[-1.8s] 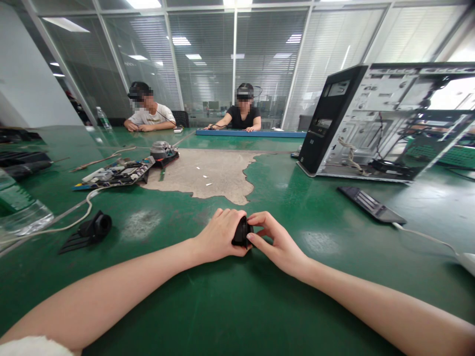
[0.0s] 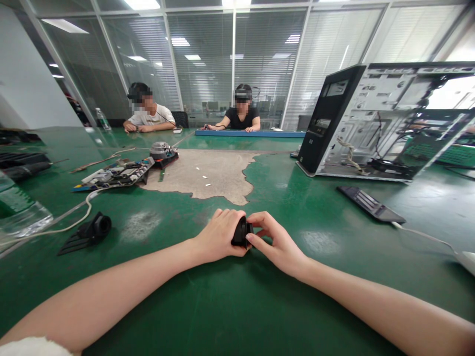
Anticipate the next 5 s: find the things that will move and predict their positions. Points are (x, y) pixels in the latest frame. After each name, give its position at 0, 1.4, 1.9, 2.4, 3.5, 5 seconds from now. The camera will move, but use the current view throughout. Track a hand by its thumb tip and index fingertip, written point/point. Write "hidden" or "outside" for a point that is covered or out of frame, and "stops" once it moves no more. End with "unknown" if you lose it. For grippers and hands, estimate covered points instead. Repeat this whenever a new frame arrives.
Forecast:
right hand: (250, 237)/(247, 225) (250, 236)/(247, 221) (250, 237)/(253, 226) (257, 224)/(259, 220) (249, 239)/(255, 234) (251, 232)/(254, 227)

